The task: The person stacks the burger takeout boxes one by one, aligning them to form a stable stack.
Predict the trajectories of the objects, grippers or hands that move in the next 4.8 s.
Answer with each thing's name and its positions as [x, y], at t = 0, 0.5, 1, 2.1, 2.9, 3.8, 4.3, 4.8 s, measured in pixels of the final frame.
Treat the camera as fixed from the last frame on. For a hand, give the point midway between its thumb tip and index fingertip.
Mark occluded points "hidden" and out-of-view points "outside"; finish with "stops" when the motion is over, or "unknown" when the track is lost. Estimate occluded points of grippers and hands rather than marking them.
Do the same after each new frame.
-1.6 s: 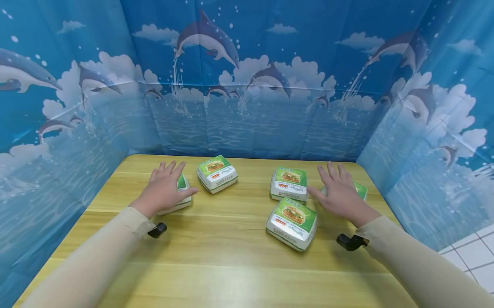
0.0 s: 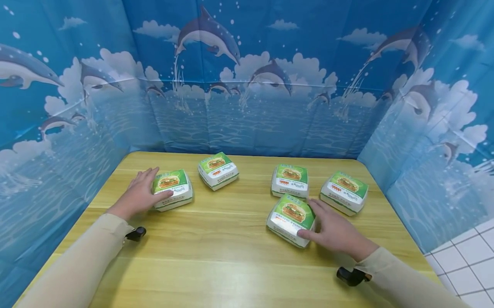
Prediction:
green and white burger box: [292, 220] [291, 220] [292, 220] [266, 213] [248, 215] [249, 215] [248, 215] [249, 219]
green and white burger box: [173, 189] [172, 189] [173, 188] [173, 188] [172, 188] [176, 184] [204, 184] [233, 191]
left hand: [174, 179] [173, 181] [173, 183] [172, 184] [172, 184] [174, 180] [202, 181] [231, 187]
right hand: [310, 214] [309, 217] [309, 218] [281, 210] [264, 211] stops

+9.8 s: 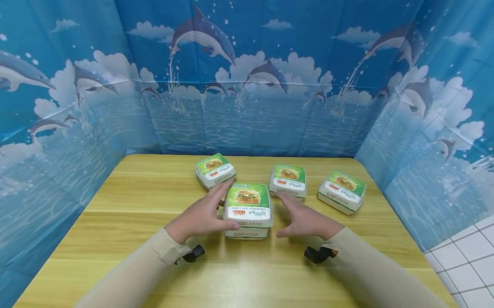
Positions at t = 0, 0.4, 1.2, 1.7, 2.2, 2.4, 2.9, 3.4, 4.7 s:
green and white burger box: [342, 192] [342, 192] [342, 192] [342, 191] [342, 192] [342, 192] [343, 191] [345, 181] [289, 175]
right hand: [281, 211] [312, 187] [354, 178] [359, 183] [361, 187] [362, 187] [361, 187] [361, 179] [310, 170]

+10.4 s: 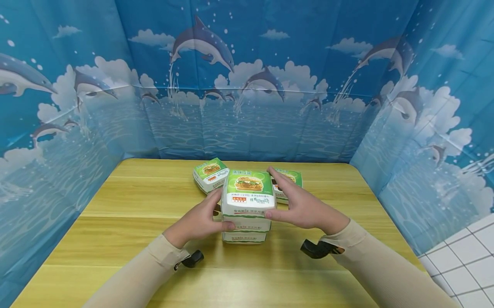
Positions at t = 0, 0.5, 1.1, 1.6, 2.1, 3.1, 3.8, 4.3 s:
left hand: [244, 205] [244, 206] [241, 206] [219, 190] [208, 172] unknown

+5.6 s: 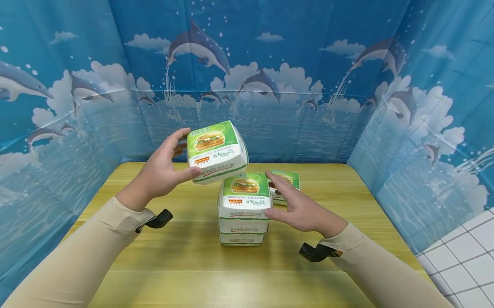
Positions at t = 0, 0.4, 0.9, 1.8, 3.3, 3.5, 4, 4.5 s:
green and white burger box: [245, 195] [245, 198] [245, 205] [245, 210] stops
green and white burger box: [217, 151] [227, 156] [239, 163] [247, 174] stops
left hand: [205, 146] [214, 148] [228, 155] [238, 164] stops
right hand: [272, 189] [272, 189] [266, 192] [264, 196] stops

